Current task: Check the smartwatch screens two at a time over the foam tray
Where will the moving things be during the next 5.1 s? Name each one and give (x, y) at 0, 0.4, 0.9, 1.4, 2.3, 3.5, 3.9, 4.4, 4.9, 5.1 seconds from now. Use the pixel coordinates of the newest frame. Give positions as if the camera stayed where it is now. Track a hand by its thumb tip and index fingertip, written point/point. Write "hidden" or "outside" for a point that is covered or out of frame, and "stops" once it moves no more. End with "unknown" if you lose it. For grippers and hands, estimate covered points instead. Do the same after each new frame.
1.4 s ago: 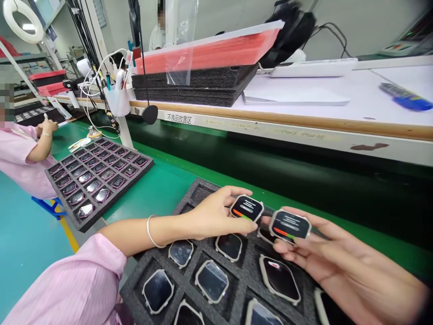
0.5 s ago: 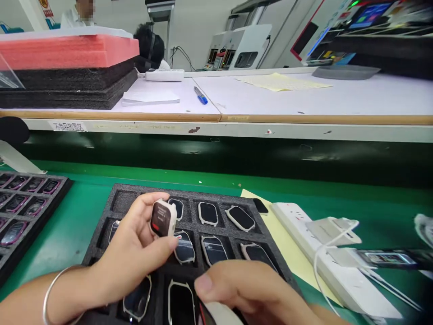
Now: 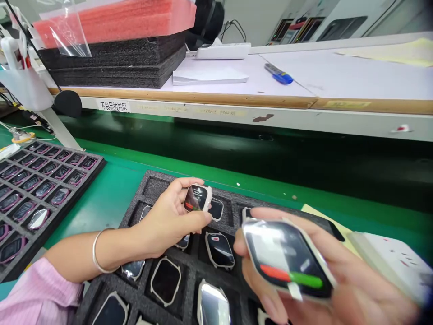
silver square smartwatch: (198, 199) (198, 200) (195, 201) (199, 194) (203, 194) (204, 195) (205, 198) (203, 197) (210, 201) (210, 201)
silver square smartwatch: hidden (260, 220) (238, 217) (240, 206) (238, 203) (238, 203) (237, 206) (234, 205) (240, 207) (239, 207)
left hand: (217, 220)/(203, 185) (216, 220)/(203, 184) (206, 224)/(205, 187) (210, 195)/(198, 178) (213, 208)/(205, 179) (214, 203)/(207, 180) (213, 202)/(208, 185) (216, 210)/(211, 181) (213, 206)/(215, 183) (213, 205)/(216, 183)

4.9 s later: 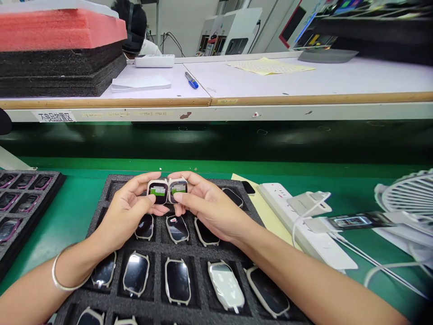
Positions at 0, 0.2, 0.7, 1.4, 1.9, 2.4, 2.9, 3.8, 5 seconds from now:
silver square smartwatch: (158, 191) (158, 192) (153, 188) hidden hidden (150, 148) (150, 179) (158, 183) (157, 184)
silver square smartwatch: (178, 190) (177, 191) (172, 187) hidden hidden (210, 152) (181, 181) (180, 184) (179, 185)

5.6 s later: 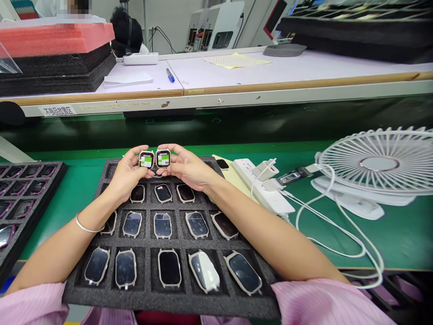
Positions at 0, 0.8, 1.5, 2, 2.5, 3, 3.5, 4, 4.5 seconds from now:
silver square smartwatch: (146, 160) (147, 160) (138, 150) (112, 142) (76, 131) (115, 163) (120, 173) (116, 172) (115, 172)
silver square smartwatch: (163, 158) (164, 158) (171, 150) (159, 155) (149, 159) (140, 163) (143, 169) (143, 172) (144, 175)
left hand: (151, 171)/(147, 148) (153, 169)/(148, 149) (136, 150)/(134, 137) unknown
right hand: (164, 169)/(160, 149) (163, 168)/(159, 150) (174, 149)/(171, 138) unknown

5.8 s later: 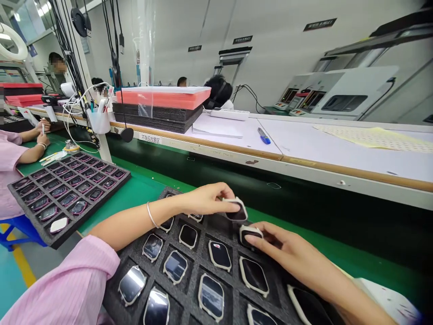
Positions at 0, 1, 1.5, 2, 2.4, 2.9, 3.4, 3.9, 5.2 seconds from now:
silver square smartwatch: (235, 210) (219, 204) (221, 205) (223, 206) (223, 207) (224, 207) (223, 206) (221, 204) (232, 209)
silver square smartwatch: hidden (244, 215) (247, 217) (248, 219) (248, 220) (250, 219) (251, 219) (250, 221) (257, 219)
left hand: (242, 212)/(231, 205) (227, 213)/(226, 200) (231, 212)/(229, 199) (234, 214)/(231, 201) (234, 214)/(233, 202) (234, 215)/(234, 202) (233, 216)/(233, 201) (233, 214)/(231, 200) (239, 216)/(235, 203)

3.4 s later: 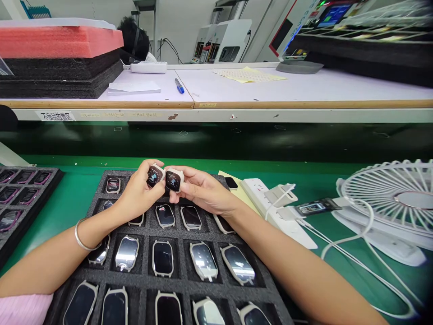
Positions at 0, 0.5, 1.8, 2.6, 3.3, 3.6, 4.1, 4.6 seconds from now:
right hand: (181, 186)/(164, 172) (180, 187)/(165, 173) (181, 183)/(175, 168) (179, 180)/(174, 169) stops

